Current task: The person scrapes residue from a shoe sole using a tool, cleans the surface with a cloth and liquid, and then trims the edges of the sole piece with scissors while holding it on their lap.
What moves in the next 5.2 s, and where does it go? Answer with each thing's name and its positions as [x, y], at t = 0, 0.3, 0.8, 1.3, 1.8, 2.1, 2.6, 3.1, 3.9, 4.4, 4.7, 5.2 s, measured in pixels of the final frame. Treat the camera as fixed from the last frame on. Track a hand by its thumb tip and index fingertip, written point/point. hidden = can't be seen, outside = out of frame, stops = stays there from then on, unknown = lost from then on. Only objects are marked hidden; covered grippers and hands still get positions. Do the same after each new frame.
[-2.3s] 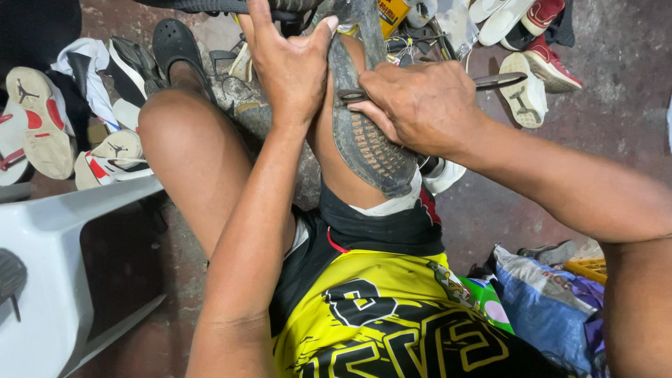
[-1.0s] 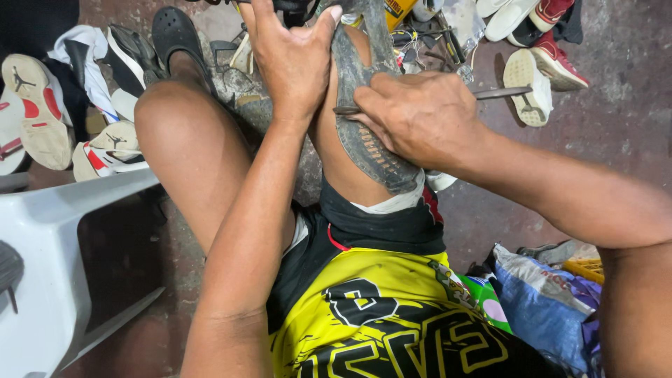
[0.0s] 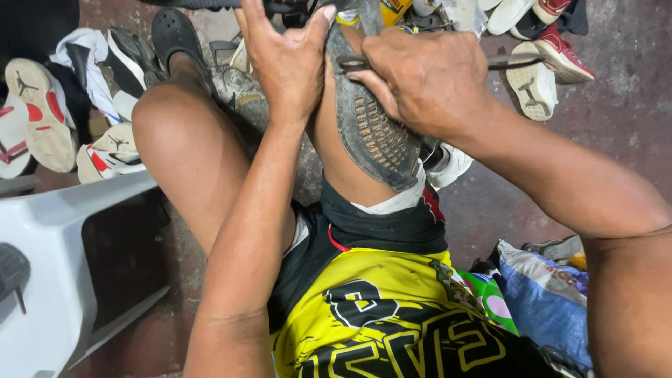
dark sneaker with peeling grey sole: [344, 50] [342, 49] [336, 53] [336, 61] [336, 65] [335, 65] [343, 61] [344, 50] [343, 58] [343, 55] [348, 57] [348, 51]
metal scissors: [436, 62] [441, 62] [443, 63] [441, 81] [427, 93] [434, 90] [431, 96] [435, 66] [438, 83] [438, 78] stops
left hand: [326, 17]/outside [324, 16]/outside [322, 30]/outside [319, 26]/outside [321, 29]/outside [320, 27]/outside [330, 11]/outside [336, 27]/outside [333, 23]/outside [327, 14]/outside stops
right hand: [351, 82]/[378, 62] [356, 78]/[382, 61] [354, 88]/[380, 65] [354, 106]/[370, 77] [352, 113]/[378, 95] [356, 106]/[369, 89] [353, 124]/[369, 106] [351, 88]/[372, 56] [354, 106]/[373, 84] [358, 93]/[371, 69] [360, 98]/[378, 78] [361, 99]/[380, 78]

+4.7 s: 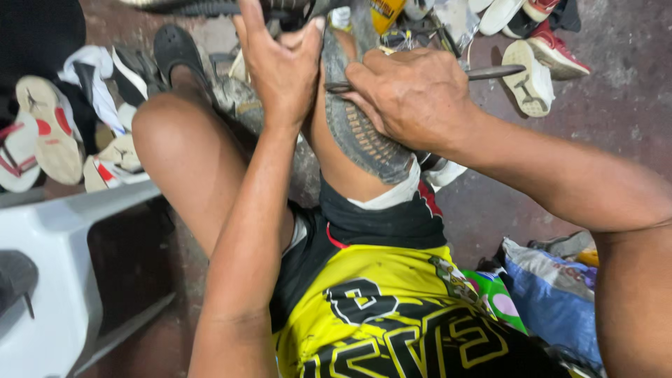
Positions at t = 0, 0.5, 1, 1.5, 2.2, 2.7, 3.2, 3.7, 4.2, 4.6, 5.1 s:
dark sneaker with peeling grey sole: [336, 61] [336, 55] [335, 56] [336, 53] [328, 78] [327, 73] [328, 66] [314, 31] [311, 1] [320, 8] [308, 15]
metal scissors: [424, 79] [424, 76] [423, 79] [423, 79] [415, 84] [418, 82] [417, 79] [410, 40] [409, 11] [399, 23] [396, 37]
left hand: [316, 20]/outside [316, 17]/outside [317, 11]/outside [314, 15]/outside [320, 53]/outside [316, 44]/outside [315, 32]/outside [293, 4]/outside [315, 34]/outside [315, 35]/outside outside
right hand: [347, 100]/[364, 80] [348, 102]/[366, 80] [347, 98]/[364, 79] [348, 112]/[364, 90] [357, 110]/[374, 83] [343, 110]/[364, 93] [342, 108]/[363, 88] [374, 86]/[402, 39] [380, 58]/[396, 20] [381, 64]/[394, 25] [380, 70]/[389, 31]

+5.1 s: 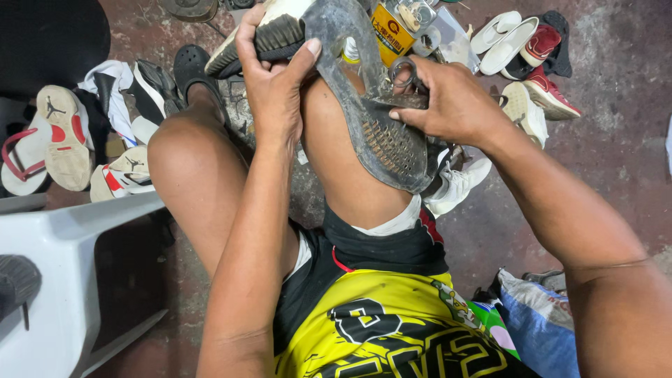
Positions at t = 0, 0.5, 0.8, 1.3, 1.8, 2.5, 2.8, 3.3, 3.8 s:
dark sneaker with peeling grey sole: [331, 65] [334, 61] [330, 73] [330, 93] [329, 98] [334, 92] [336, 90] [341, 110] [342, 109]
metal scissors: [407, 89] [402, 78] [398, 83] [406, 121] [415, 125] [415, 133] [417, 130] [416, 143] [412, 138]
left hand: [313, 48]/[262, 8] [325, 72]/[271, 19] [324, 77]/[269, 29] [321, 83]/[268, 35] [318, 86]/[266, 42] [336, 102]/[274, 41] [339, 95]/[279, 37] [333, 86]/[275, 42] [333, 77]/[269, 38]
right hand: [391, 117]/[401, 84] [351, 93]/[365, 72] [352, 106]/[356, 76] [361, 149]/[365, 127] [357, 145]/[372, 129] [357, 153]/[365, 134] [359, 149]/[367, 132] [362, 164]/[368, 147] [355, 160]/[367, 144]

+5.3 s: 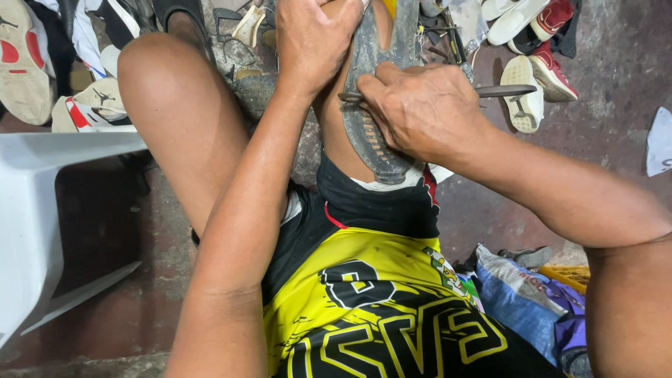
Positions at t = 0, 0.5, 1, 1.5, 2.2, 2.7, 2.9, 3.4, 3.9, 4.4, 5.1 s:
dark sneaker with peeling grey sole: [365, 55] [364, 56] [370, 60] [374, 62] [327, 29] [227, 19] [226, 25] [295, 77] [287, 64] [296, 59] [296, 59]
metal scissors: [436, 94] [441, 80] [436, 97] [441, 111] [509, 66] [466, 79] [437, 93] [409, 103] [388, 110] [389, 95] hidden
left hand: outside [358, 2]/[330, 4] outside/[331, 3] outside/[327, 2] outside [250, 39]/outside [261, 48]/outside [304, 83]/[284, 53] [313, 64]/[292, 39] [305, 43]/[310, 52] [485, 157]/[494, 109]
right hand: [369, 108]/[375, 96] [369, 97]/[391, 82] [381, 115]/[374, 100] [376, 136]/[384, 123] [470, 93]/[501, 74] [460, 88]/[472, 79] [435, 94]/[443, 88] [403, 114]/[402, 113] [388, 103]/[391, 103] [393, 79]/[399, 73] [409, 193]/[412, 195]

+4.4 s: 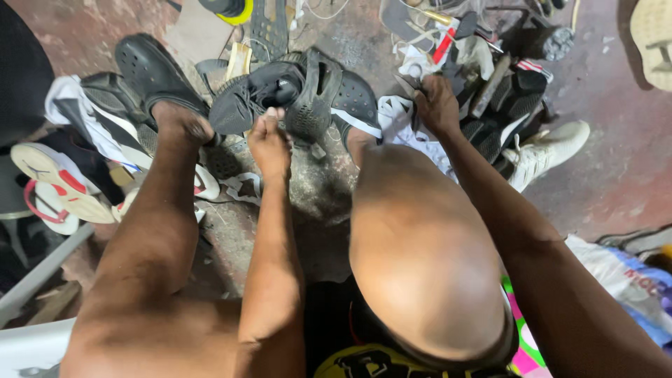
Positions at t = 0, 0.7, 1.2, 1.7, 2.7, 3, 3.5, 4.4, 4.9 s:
small white cloth scrap: [416, 62] [416, 62] [416, 62] [416, 62] [416, 62] [428, 71] [390, 127] [386, 130] [410, 116]
left hand: [271, 107]/[283, 111] outside [240, 265]/[257, 249] [277, 200]/[285, 200] [356, 152]/[357, 152] [379, 146]/[379, 141] [385, 123]/[389, 118] [381, 134]/[377, 126] unknown
right hand: [415, 89]/[424, 77] [441, 243]/[446, 238] [423, 228]/[422, 225] [423, 183]/[423, 184] [417, 94]/[427, 81] [438, 78]/[445, 74] [392, 122]/[395, 118] [387, 126]/[378, 128] [410, 113]/[411, 115]

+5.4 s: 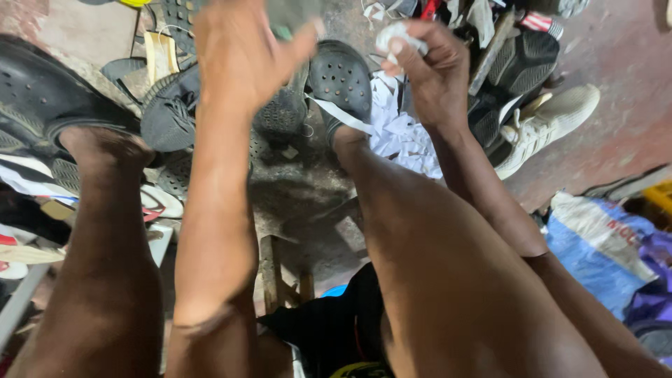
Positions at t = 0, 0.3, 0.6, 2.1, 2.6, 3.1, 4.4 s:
dark sneaker with peeling grey sole: [181, 107] [181, 107] [181, 107] [181, 107] [181, 107] [181, 107] [193, 240]
small white cloth scrap: [399, 40] [363, 11] [342, 27] [377, 43] [374, 52] [371, 58] hidden
clear glass bottle: [292, 17] [325, 66] [322, 83] hidden hidden hidden hidden
left hand: [320, 47]/outside [341, 97]/[308, 42] [337, 111]/[308, 70] unknown
right hand: [395, 46]/[392, 38] [361, 18]/[359, 5] [349, 32]/[345, 20] [385, 38]/[370, 36] [380, 44]/[368, 45] [379, 52]/[364, 51] [588, 209]/[566, 185]

